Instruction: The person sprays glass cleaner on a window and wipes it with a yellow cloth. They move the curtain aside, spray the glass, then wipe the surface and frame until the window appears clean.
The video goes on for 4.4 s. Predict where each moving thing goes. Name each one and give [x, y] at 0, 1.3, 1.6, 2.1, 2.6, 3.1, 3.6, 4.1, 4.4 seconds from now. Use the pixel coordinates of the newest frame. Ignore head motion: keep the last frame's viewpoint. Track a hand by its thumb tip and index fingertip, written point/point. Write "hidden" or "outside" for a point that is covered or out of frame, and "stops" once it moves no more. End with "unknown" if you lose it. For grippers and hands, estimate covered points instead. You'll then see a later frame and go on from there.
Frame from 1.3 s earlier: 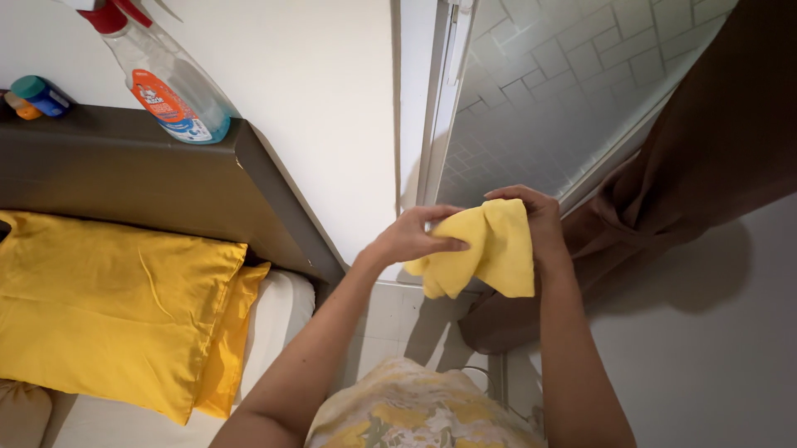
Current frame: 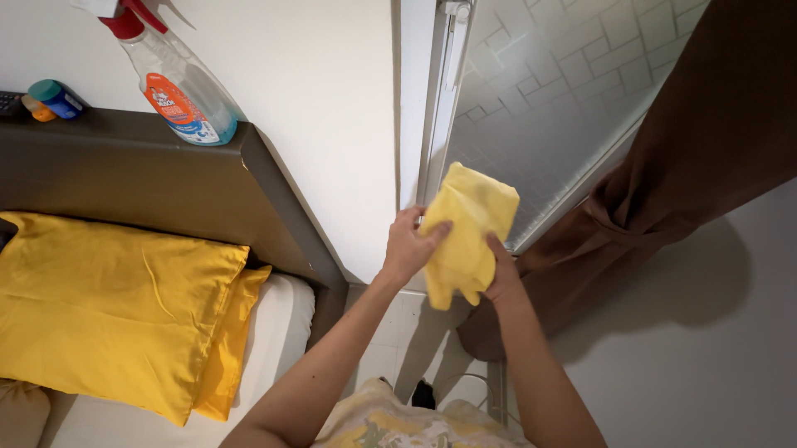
yellow cloth: [468, 231] [463, 223] [494, 186] [503, 204] [461, 277] [393, 223] [340, 229] [351, 251] [375, 255]
glass cleaner spray bottle: [173, 85] [173, 85] [173, 85] [173, 85] [173, 85] [173, 85] [176, 80] [181, 92] [252, 165]
left hand: [449, 225]/[432, 213] [464, 165]/[451, 124] [448, 167]/[469, 125] [461, 181]/[474, 125] [432, 214]/[429, 170] [294, 176]/[235, 148] [212, 116]/[119, 80] [209, 122]/[156, 105] [265, 202]/[254, 173]
right hand: [494, 235]/[468, 229] [447, 206]/[446, 191] [496, 199]/[509, 175] [498, 223]/[495, 195] [469, 266]/[468, 254] [400, 219]/[401, 194] [358, 210]/[354, 197] [373, 234]/[375, 215] [395, 240]/[428, 215]

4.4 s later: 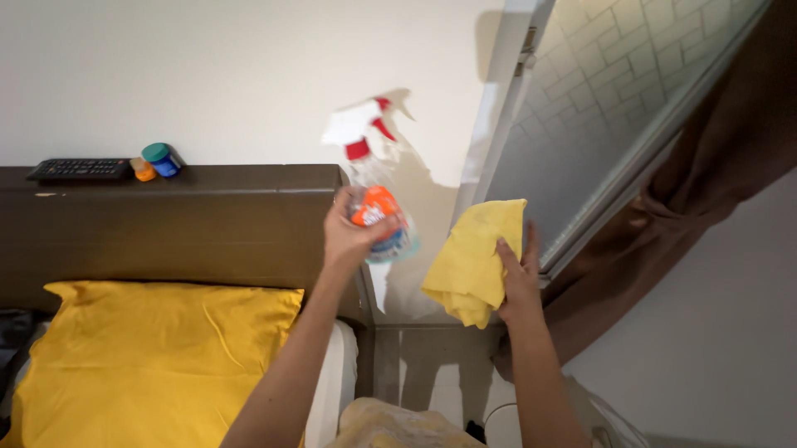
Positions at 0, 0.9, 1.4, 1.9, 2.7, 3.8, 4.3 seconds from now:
yellow cloth: [476, 261] [592, 364] [597, 358] [652, 389] [657, 406] outside outside
glass cleaner spray bottle: [372, 190] [568, 310] [569, 305] [616, 334] [624, 350] outside outside
left hand: [396, 218]/[374, 197] [569, 337]/[563, 305] [553, 286]/[550, 266] [574, 300]/[590, 308] [595, 319]/[611, 336] outside outside
right hand: [499, 242]/[518, 220] [579, 318]/[579, 301] [576, 312]/[581, 300] [630, 343]/[631, 331] [640, 357]/[644, 345] outside outside

